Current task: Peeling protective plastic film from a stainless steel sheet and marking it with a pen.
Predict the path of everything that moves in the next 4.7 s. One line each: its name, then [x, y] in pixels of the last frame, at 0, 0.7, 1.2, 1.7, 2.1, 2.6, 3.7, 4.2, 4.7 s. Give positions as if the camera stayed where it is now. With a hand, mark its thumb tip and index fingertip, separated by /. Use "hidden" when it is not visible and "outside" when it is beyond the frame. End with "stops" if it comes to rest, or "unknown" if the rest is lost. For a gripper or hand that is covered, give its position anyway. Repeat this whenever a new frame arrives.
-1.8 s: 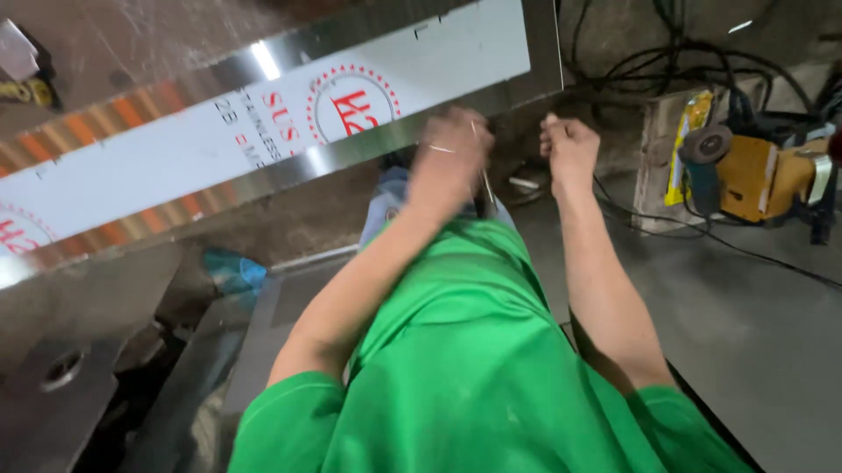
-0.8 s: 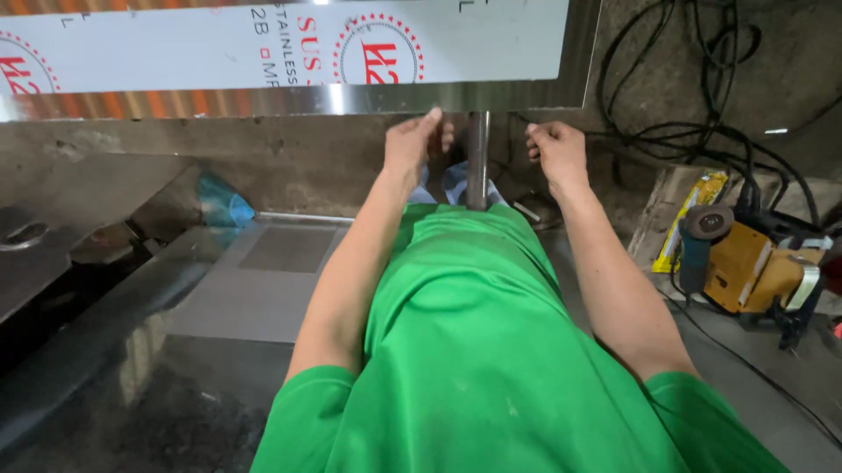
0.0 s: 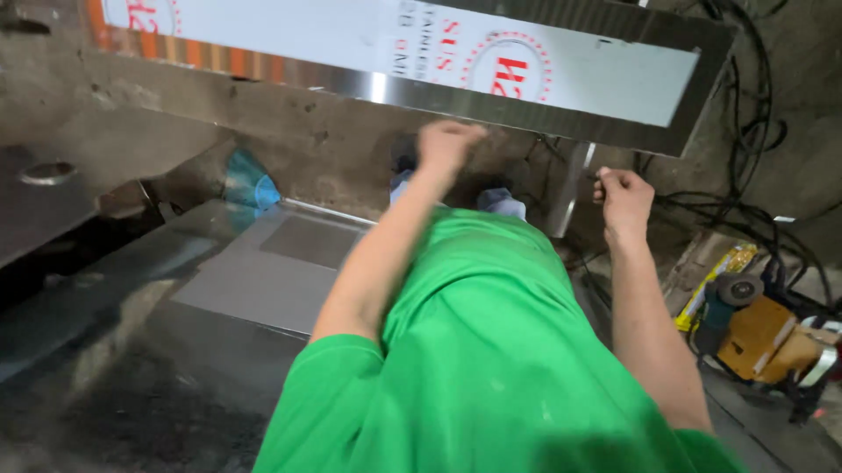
long stainless steel sheet with white film: [372, 34] [372, 34] [372, 34] [372, 34] [372, 34] [303, 10] outside outside outside
thin scrap of plastic film: hidden [372, 108] hidden hidden hidden [319, 76] stops
left hand: [480, 131]/[472, 135] [355, 89]/[363, 102] [300, 107]/[309, 110] [204, 84]/[209, 86] [167, 49]/[159, 33] [175, 15]/outside outside outside outside
right hand: [602, 172]/[598, 178] [482, 138]/[485, 145] [455, 50]/[510, 14] outside outside [322, 17]/outside [529, 24]/[536, 32] outside outside

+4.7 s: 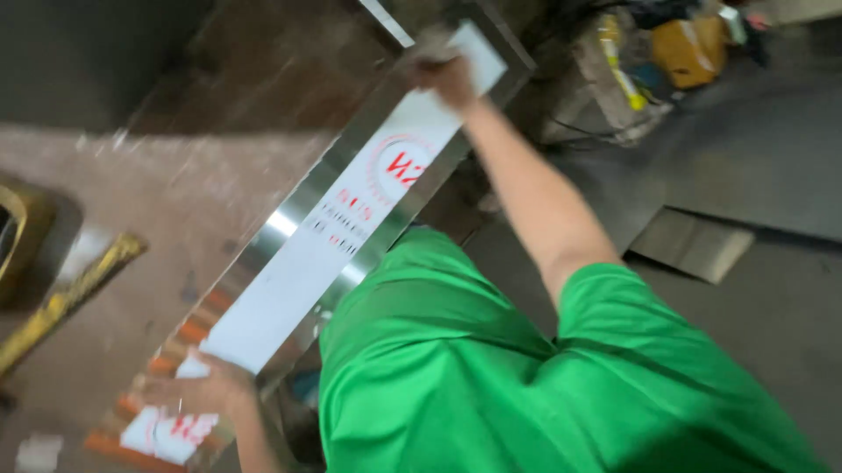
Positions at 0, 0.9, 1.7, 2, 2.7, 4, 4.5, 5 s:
long stainless steel sheet with white film: [311, 247] [303, 262] [303, 262] [303, 262] [303, 262] [303, 262] [303, 262] [317, 266]
small flat metal marking gauge: [429, 55] hidden hidden hidden hidden [436, 71] [436, 105] [542, 56]
left hand: [194, 345]/[140, 386] [178, 334]/[120, 363] [181, 334]/[128, 359] [182, 333]/[128, 357] [183, 332]/[127, 357] [225, 313]/[164, 327] [362, 213]/[349, 206] [307, 282]/[270, 277]
right hand: [412, 68]/[414, 69] [492, 38]/[505, 42] [503, 38]/[517, 32] [505, 27]/[517, 25] [483, 52]/[498, 36] [444, 69]/[448, 58] [423, 110]/[425, 111] [541, 43]/[540, 32]

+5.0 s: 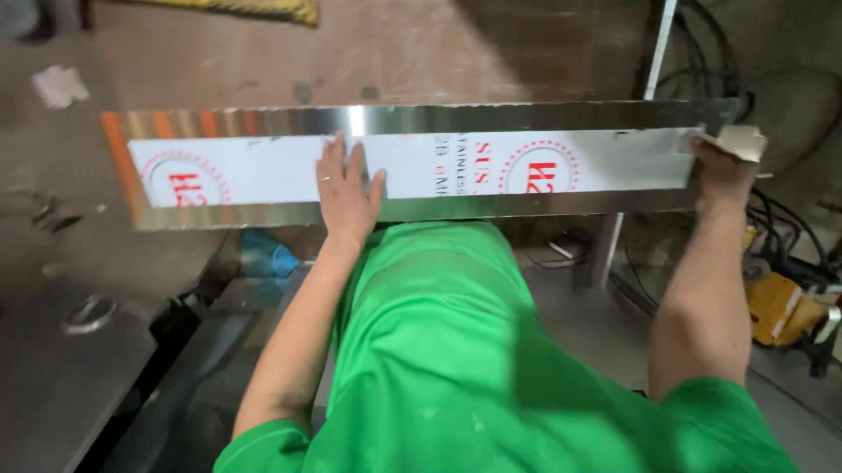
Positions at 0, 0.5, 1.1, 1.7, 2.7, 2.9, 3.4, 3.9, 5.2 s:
long stainless steel sheet with white film: [410, 166] [392, 162] [327, 174] stops
small flat metal marking gauge: [739, 142] [699, 139] [515, 124] [512, 117] [523, 73] [534, 73] [513, 75] [515, 76] [466, 82]
left hand: [381, 174]/[359, 146] [347, 170]/[317, 146] [454, 161]/[441, 146] [472, 136]/[493, 152] [478, 150]/[406, 121] [479, 147]/[406, 118] [479, 148]/[407, 118] [478, 148]/[406, 119] [456, 97]/[475, 111]
right hand: [710, 139]/[716, 130] [656, 144]/[672, 133] [536, 119]/[544, 126] [531, 114]/[534, 104] [532, 83]/[548, 92] [535, 84]/[549, 89] [524, 83]/[540, 89] [519, 83]/[533, 85] [462, 95]/[487, 88]

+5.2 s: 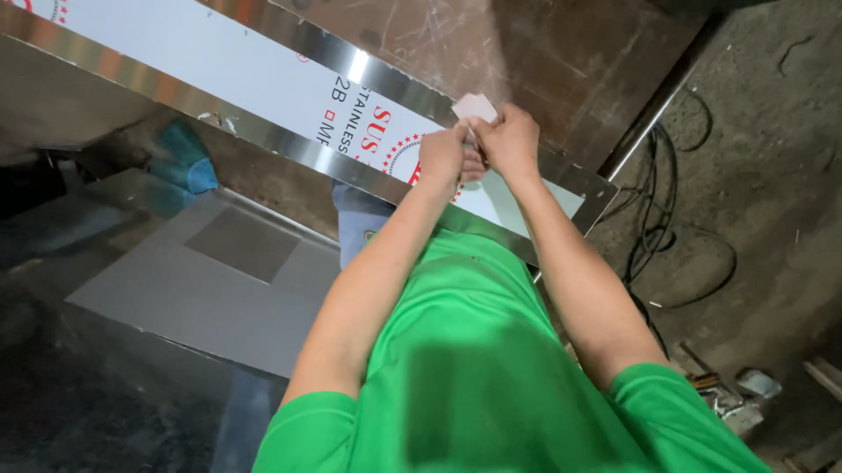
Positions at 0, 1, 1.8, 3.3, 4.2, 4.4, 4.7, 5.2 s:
small flat metal marking gauge: [475, 110] [444, 96] [438, 94] [415, 89] [362, 62] [356, 59] [337, 43] [323, 28]
left hand: [461, 117]/[469, 138] [434, 107]/[447, 129] [431, 106]/[445, 130] [406, 99]/[414, 121] [358, 78]/[376, 94] [349, 71]/[367, 83] [333, 57]/[350, 68] [325, 48]/[343, 59]
right hand: [466, 118]/[488, 125] [443, 106]/[468, 113] [441, 106]/[462, 110] [414, 97]/[437, 100] [364, 73]/[387, 74] [357, 70]/[383, 69] [337, 51]/[361, 47] [326, 37]/[352, 38]

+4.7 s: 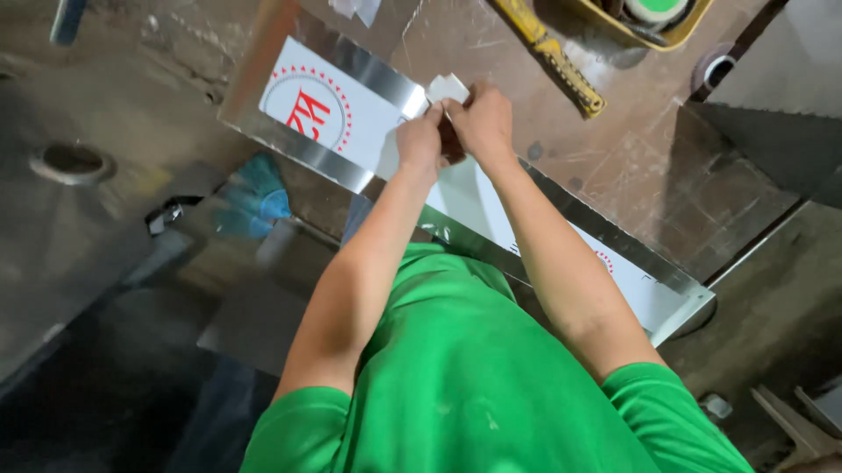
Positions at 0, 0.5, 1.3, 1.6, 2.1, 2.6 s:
long stainless steel sheet with white film: [480, 200] [480, 200] [480, 200] [480, 200] [588, 270] [620, 324]
small flat metal marking gauge: [446, 91] [437, 74] [400, 52] [398, 61] [462, 212] [544, 307]
left hand: [437, 100]/[448, 111] [431, 89]/[442, 101] [389, 65]/[402, 71] [386, 69]/[397, 81] [374, 66]/[372, 98] [509, 268]/[515, 227]
right hand: [446, 99]/[467, 98] [439, 84]/[461, 88] [398, 61]/[422, 67] [401, 78]/[428, 81] [465, 221]/[484, 226] [542, 315]/[543, 313]

